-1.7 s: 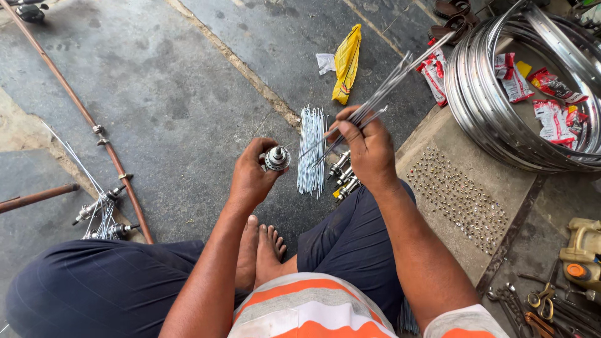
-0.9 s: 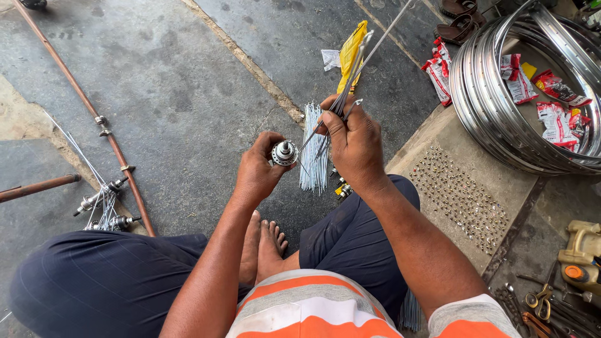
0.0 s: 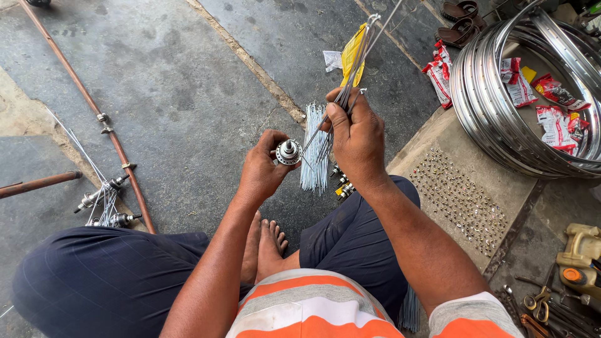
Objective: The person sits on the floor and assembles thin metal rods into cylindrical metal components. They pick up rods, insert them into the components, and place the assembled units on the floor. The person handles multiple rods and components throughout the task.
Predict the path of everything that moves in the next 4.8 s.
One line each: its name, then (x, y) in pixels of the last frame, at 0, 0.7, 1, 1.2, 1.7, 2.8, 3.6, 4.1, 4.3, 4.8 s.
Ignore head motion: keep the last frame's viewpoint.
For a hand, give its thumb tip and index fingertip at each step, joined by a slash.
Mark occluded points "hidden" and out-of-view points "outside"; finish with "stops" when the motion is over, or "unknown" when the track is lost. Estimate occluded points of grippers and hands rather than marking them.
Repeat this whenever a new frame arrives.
bunch of thin metal spokes: (346, 92) (305, 147) (364, 87) (353, 90) (294, 118) (373, 94) (325, 150) (365, 87) (364, 88) (301, 113)
left hand: (300, 163)/(288, 142) (300, 165)/(289, 139) (302, 167)/(287, 144) (303, 168)/(288, 145) (308, 172)/(289, 148) (304, 169)/(280, 156) stops
right hand: (331, 104)/(328, 101) (311, 154)/(314, 149) (342, 106)/(339, 106) (337, 104)/(333, 103) (310, 143)/(314, 136) (355, 98)/(352, 92) (320, 151)/(319, 143) (342, 98)/(341, 92) (340, 96)/(339, 91) (303, 133)/(309, 126)

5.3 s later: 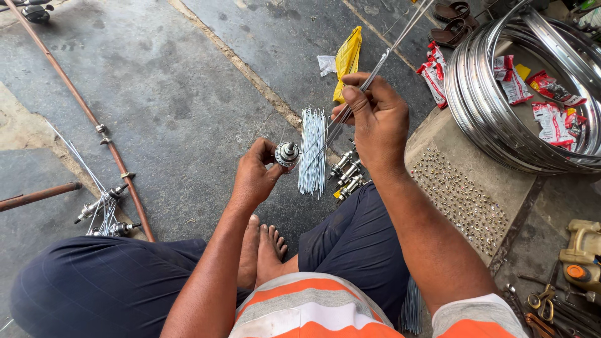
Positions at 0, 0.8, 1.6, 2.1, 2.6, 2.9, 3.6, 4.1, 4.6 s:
bunch of thin metal spokes: (366, 84) (331, 150) (388, 163) (409, 102) (353, 98) (322, 166) (376, 85) (367, 87) (389, 91)
right hand: (345, 89)/(341, 81) (327, 152)/(325, 147) (391, 150)/(385, 150) (371, 115)/(374, 112) (323, 123)/(331, 116) (315, 163)/(316, 158) (338, 108)/(338, 105) (334, 113)/(330, 111) (352, 104)/(356, 104)

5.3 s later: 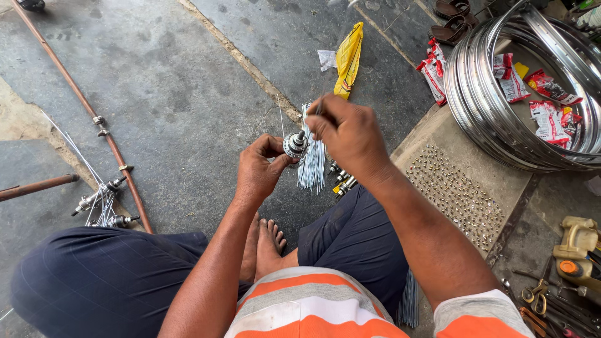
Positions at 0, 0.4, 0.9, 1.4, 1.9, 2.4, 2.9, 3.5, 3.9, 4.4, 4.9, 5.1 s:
silver bicycle wheel hub: (295, 145) (297, 143) (298, 144) (300, 144) (298, 149) (301, 147) (312, 146) (276, 125) (271, 68) (105, 198) (87, 215) (101, 193)
bunch of thin metal spokes: (321, 105) (340, 113) (385, 77) (350, 81) (291, 123) (284, 135) (293, 135) (307, 137) (270, 104) (45, 231) (49, 274) (98, 213)
left hand: (294, 156)/(284, 154) (293, 155)/(285, 152) (293, 155)/(287, 153) (293, 155)/(288, 152) (294, 155)/(289, 152) (291, 154)/(289, 150) (292, 140)/(291, 127) (293, 196)/(266, 150) (253, 127)/(252, 127) (99, 205)/(98, 204) (91, 222)/(92, 224) (177, 205)/(175, 205)
right hand: (309, 117)/(318, 117) (331, 127)/(329, 125) (347, 97)/(347, 93) (322, 103)/(327, 103) (297, 141)/(318, 137) (307, 138)/(308, 132) (324, 146)/(328, 134) (302, 119)/(297, 112) (308, 57)/(303, 50) (213, 96)/(205, 90) (261, 143)/(258, 137) (347, 137)/(343, 133)

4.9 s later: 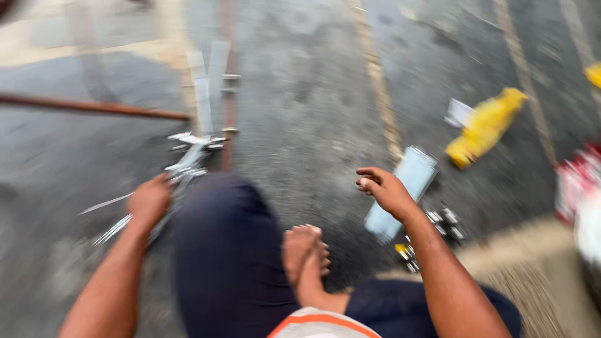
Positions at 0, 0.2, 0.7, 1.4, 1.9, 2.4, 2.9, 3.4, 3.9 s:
silver bicycle wheel hub: (186, 172) (203, 156) stops
bunch of thin metal spokes: (141, 211) (195, 174) stops
silver bicycle wheel hub: (452, 223) (452, 223) (445, 214) (367, 192) (347, 190) (352, 189) (346, 178) (362, 186) (354, 203)
bunch of thin metal spokes: hidden hidden hidden hidden (398, 186) (431, 169) (394, 181) (424, 200) (473, 214)
left hand: (184, 176)/(183, 176) (253, 191)/(250, 189) (307, 245)/(306, 239) (382, 188)/(377, 192) (362, 192)/(354, 188) (366, 193)/(357, 188) (360, 183)/(350, 177) (374, 199)/(366, 186) (362, 219)/(365, 201)
right hand: (363, 181)/(360, 171) (448, 210)/(444, 203) (450, 221)/(453, 215) (419, 190)/(421, 182) (399, 186)/(402, 190) (429, 167)/(424, 169) (389, 175)/(384, 172) (427, 190)/(416, 189) (454, 214)/(445, 206)

